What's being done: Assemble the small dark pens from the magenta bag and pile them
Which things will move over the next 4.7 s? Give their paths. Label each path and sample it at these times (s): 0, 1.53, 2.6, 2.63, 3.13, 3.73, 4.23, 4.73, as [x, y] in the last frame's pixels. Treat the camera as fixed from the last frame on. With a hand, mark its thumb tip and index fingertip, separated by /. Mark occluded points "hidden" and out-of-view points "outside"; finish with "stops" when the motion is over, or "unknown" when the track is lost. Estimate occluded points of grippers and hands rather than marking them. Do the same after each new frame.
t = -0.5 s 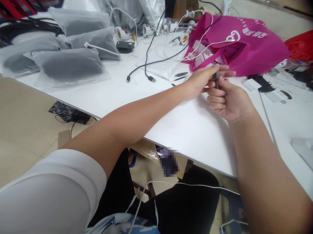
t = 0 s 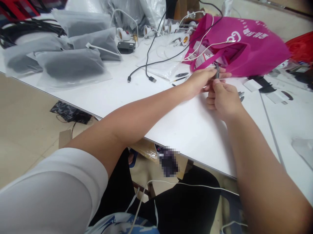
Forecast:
small dark pen: [218, 73] [218, 74] [214, 75] [215, 74] [215, 73] [217, 73] [207, 76] [215, 74]
left hand: [218, 67]/[227, 71] [232, 62]/[218, 75] [232, 62]/[225, 70] [232, 62]/[225, 71] [233, 62]/[221, 73] [226, 64]/[224, 70] [192, 47]/[195, 45] unknown
right hand: [208, 72]/[209, 88] [212, 67]/[213, 85] [210, 71]/[215, 86] [210, 71]/[215, 86] [210, 71]/[213, 85] [209, 73]/[214, 85] [202, 81]/[204, 89] [208, 75]/[209, 85]

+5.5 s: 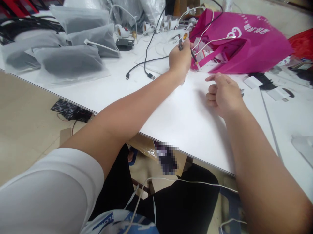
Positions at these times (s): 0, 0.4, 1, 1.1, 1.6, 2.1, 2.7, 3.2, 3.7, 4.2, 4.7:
small dark pen: [204, 78] [200, 82] hidden hidden hidden [179, 73] hidden hidden hidden hidden hidden
small dark pen: hidden hidden hidden hidden hidden [223, 81] [218, 87] [215, 88] [218, 88] [218, 87] [209, 89]
right hand: [210, 70]/[212, 81] [222, 65]/[222, 79] [222, 65]/[223, 79] [221, 66]/[222, 78] [220, 72]/[221, 78] [218, 85]/[225, 76] [218, 85]/[219, 76] [213, 86]/[218, 80] [216, 87]/[226, 80] [217, 85]/[223, 79] [207, 88]/[212, 81]

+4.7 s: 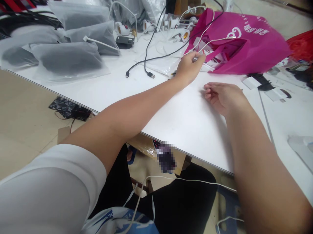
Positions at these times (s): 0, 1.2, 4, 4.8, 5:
small dark pen: [208, 89] hidden [211, 72] [218, 66] [220, 64]
left hand: [202, 56]/[207, 61] [206, 68]/[203, 71] [221, 57]/[215, 65] [222, 62]/[224, 65] [219, 63]/[225, 63]
right hand: [206, 87]/[211, 81] [212, 83]/[209, 80] unknown

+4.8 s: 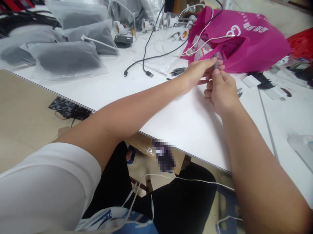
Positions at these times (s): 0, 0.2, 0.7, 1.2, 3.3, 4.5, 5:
left hand: [220, 61]/[222, 63] [217, 61]/[223, 62] [225, 59]/[218, 64] [224, 59]/[211, 67] [208, 54]/[211, 58] [217, 56]/[212, 64] [224, 46]/[213, 65]
right hand: [210, 62]/[215, 79] [212, 60]/[214, 78] [210, 60]/[212, 77] [209, 64]/[211, 76] [204, 69]/[209, 78] [207, 68]/[209, 77] [204, 66]/[209, 77]

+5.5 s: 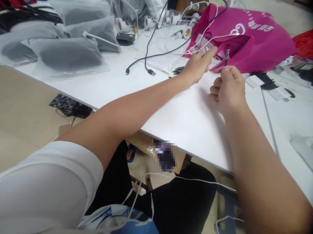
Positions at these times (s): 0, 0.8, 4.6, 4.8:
small dark pen: [227, 58] [217, 63] [207, 79] hidden
right hand: [215, 65]/[220, 74] [207, 66]/[212, 77] unknown

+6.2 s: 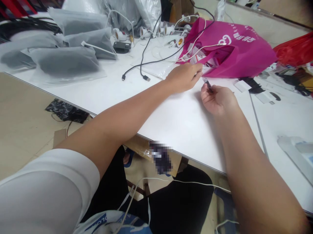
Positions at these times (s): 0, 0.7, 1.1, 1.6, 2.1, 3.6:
small dark pen: [208, 85] [206, 83] [206, 83] [207, 83] [210, 89] [190, 93]
left hand: [202, 72]/[200, 77] [204, 65]/[200, 72] [203, 71]/[200, 75] [205, 61]/[203, 66] [199, 57]/[196, 64] unknown
right hand: [209, 86]/[215, 78] [209, 84]/[209, 73] [207, 82]/[207, 76] [208, 85]/[208, 74] [210, 86]/[215, 77] [182, 95]/[183, 93]

